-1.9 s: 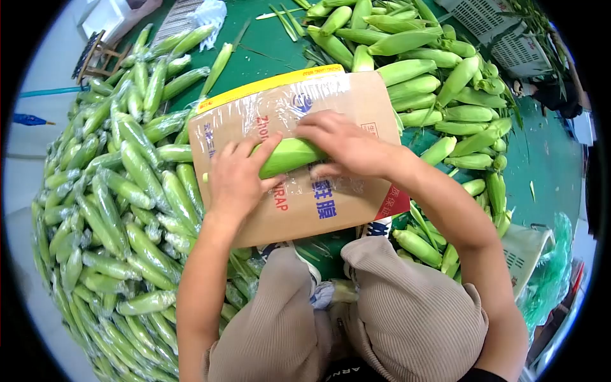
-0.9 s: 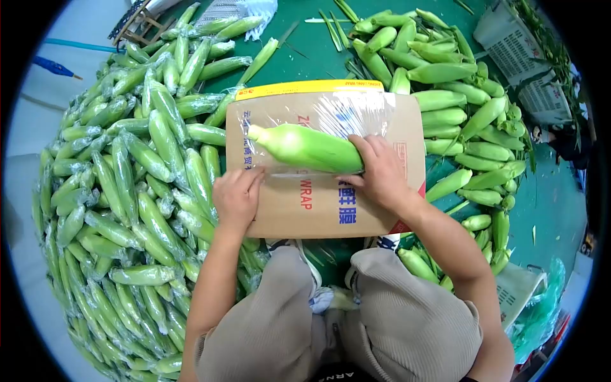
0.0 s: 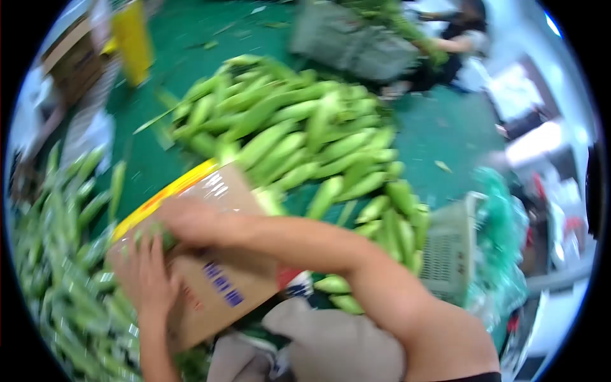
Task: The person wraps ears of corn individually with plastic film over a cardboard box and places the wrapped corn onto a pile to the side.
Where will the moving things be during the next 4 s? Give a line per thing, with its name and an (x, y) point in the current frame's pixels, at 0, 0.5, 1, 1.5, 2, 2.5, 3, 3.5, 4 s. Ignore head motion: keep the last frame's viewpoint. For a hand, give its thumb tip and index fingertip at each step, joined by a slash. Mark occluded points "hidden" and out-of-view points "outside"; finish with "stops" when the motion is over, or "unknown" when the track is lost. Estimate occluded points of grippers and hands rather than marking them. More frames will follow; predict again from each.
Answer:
ear of corn in green husk: (153, 239) (205, 273) (245, 352) (155, 368) outside outside outside outside hidden
clear plastic film: (191, 196) (159, 231) (172, 247) (171, 241) stops
left hand: (168, 268)/(155, 234) (197, 304)/(185, 275) (259, 370)/(257, 342) outside/(98, 363) outside outside/(176, 377) outside outside (167, 373)/(154, 365)
right hand: (176, 252)/(163, 220) (183, 261)/(156, 239) (224, 343)/(198, 314) outside/(187, 358) outside outside/(196, 370) (280, 381)/(264, 368) outside/(263, 380) (364, 253)/(371, 242)

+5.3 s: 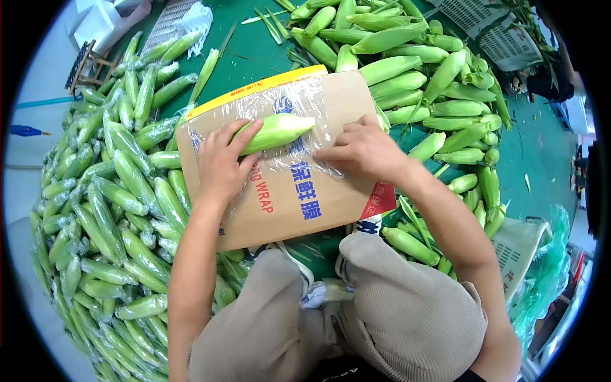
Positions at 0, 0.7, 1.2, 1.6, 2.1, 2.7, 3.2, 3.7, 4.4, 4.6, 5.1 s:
ear of corn in green husk: (267, 134) (257, 143) (270, 178) (248, 120) (296, 187) (246, 245) (164, 174) hidden hidden hidden hidden
ear of corn in green husk: hidden hidden hidden hidden hidden hidden hidden hidden (433, 202) (443, 193) (434, 174)
clear plastic film: (291, 129) (253, 127) (262, 124) (288, 97) (277, 111) (260, 127) stops
left hand: (254, 156)/(258, 123) (231, 194)/(219, 181) (269, 187)/(256, 160) (246, 144)/(245, 111) (284, 212)/(293, 176) (218, 258)/(210, 210) (176, 189)/(156, 177) (207, 187)/(204, 176) (245, 204)/(240, 174) (241, 206)/(235, 177) (233, 204)/(219, 178)
right hand: (339, 167)/(323, 157) (294, 158)/(271, 123) (275, 202)/(260, 151) (263, 134)/(267, 110) (257, 165)/(234, 137) (302, 273)/(287, 238) (341, 134)/(346, 108) (422, 218)/(427, 198) (445, 217)/(446, 197) (460, 207)/(463, 189) (444, 196)/(454, 177)

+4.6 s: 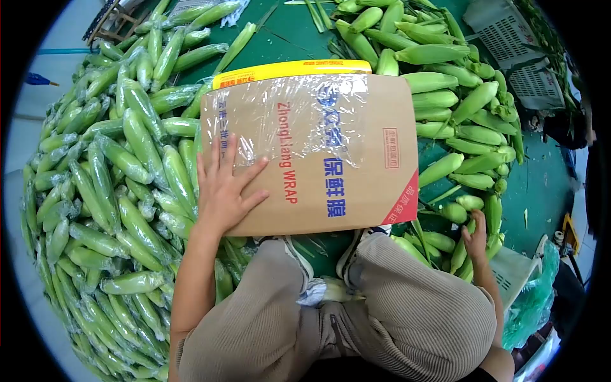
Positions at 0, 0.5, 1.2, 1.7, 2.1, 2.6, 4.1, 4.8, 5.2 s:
ear of corn in green husk: (453, 212) (447, 193) (286, 114) (292, 125) (300, 111) (310, 146) (296, 227) (218, 200) (184, 187)
ear of corn in green husk: (440, 169) (440, 169) (440, 169) (440, 169) (440, 169) (440, 169) (440, 169) (440, 169) (461, 165)
clear plastic film: (291, 117) (291, 117) (291, 117) (300, 95) (288, 116) (297, 104) stops
left hand: (263, 192)/(262, 159) (256, 188)/(247, 158) (285, 134)/(300, 96) (307, 148)/(316, 105) (248, 156)/(239, 139) (307, 145)/(296, 106) (230, 222)/(229, 175) (188, 185)/(176, 168) (278, 176)/(275, 143)
right hand: (466, 229)/(472, 212) (452, 215)/(465, 199) (357, 150)/(346, 108) (331, 147)/(332, 108) (336, 144)/(337, 102) (320, 167)/(316, 112) (327, 262)/(318, 220) (460, 195)/(461, 179) (449, 177)/(464, 160)

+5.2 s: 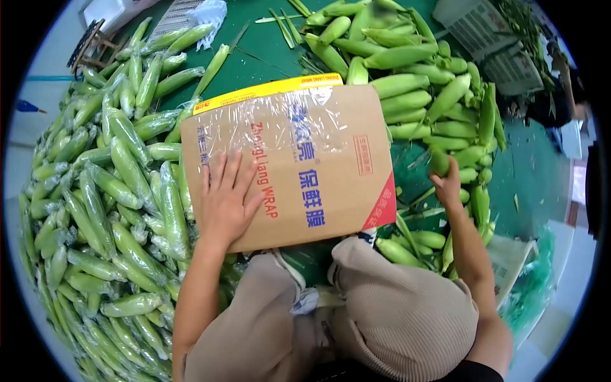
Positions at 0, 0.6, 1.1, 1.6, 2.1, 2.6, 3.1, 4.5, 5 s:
ear of corn in green husk: (439, 161) (278, 100) (280, 127) (269, 124) (261, 108) (278, 171) (257, 145) (175, 205) (158, 226)
clear plastic film: (272, 129) (282, 120) (291, 111) (273, 109) (256, 127) (264, 127) (251, 114) (283, 118) (283, 118)
left hand: (257, 193)/(251, 162) (253, 134)/(249, 97) (250, 156)/(254, 114) (252, 151)/(242, 111) (218, 159)/(213, 151) (278, 182)/(267, 156) (248, 154)/(253, 124) (149, 211)/(124, 194) (254, 199)/(249, 167)
right hand: (428, 175)/(442, 156) (307, 124)/(298, 74) (338, 137)/(339, 124) (278, 120)/(286, 103) (293, 133)/(298, 87) (291, 183)/(294, 131) (267, 163)/(273, 131) (345, 165)/(357, 130) (465, 145)/(462, 150)

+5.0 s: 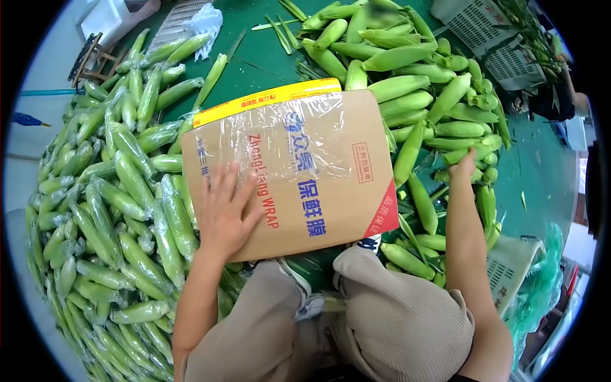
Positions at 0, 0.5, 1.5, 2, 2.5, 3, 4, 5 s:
ear of corn in green husk: (470, 153) (269, 154) (274, 146) (263, 160) (250, 128) (308, 183) (156, 246) (147, 235)
clear plastic film: (277, 138) (277, 138) (272, 118) (264, 138) (267, 114) (268, 136) (273, 129) (273, 129)
left hand: (256, 211)/(249, 179) (272, 171)/(272, 128) (271, 171)/(273, 126) (200, 198)/(197, 184) (228, 101)/(213, 83) (280, 203)/(279, 178) (160, 241)/(160, 223) (277, 222)/(272, 193)
right hand: (469, 145)/(466, 150) (283, 164)/(261, 131) (295, 155)/(295, 131) (310, 176)/(296, 142) (281, 160)/(277, 114) (265, 156)/(247, 140) (240, 282)/(212, 226) (458, 145)/(473, 135)

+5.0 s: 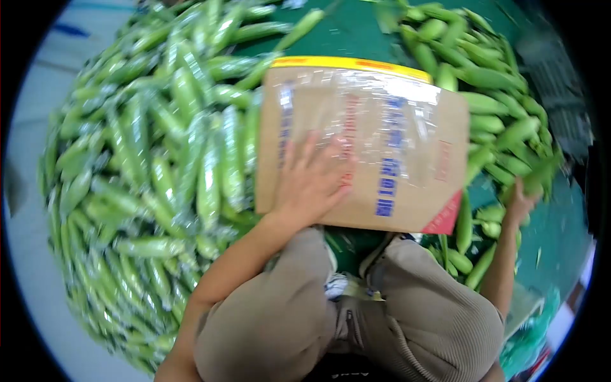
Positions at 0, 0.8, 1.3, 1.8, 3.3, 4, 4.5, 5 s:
ear of corn in green husk: (537, 178) (338, 110) (346, 111) (354, 112) (386, 120) (367, 116) (370, 121) (367, 151)
clear plastic film: (353, 110) (353, 110) (353, 110) (353, 110) (360, 93) (335, 97) (350, 97) (348, 95)
left hand: (347, 190)/(354, 159) (198, 210)/(171, 182) unknown
right hand: (515, 180)/(529, 176) (373, 130)/(361, 92) unknown

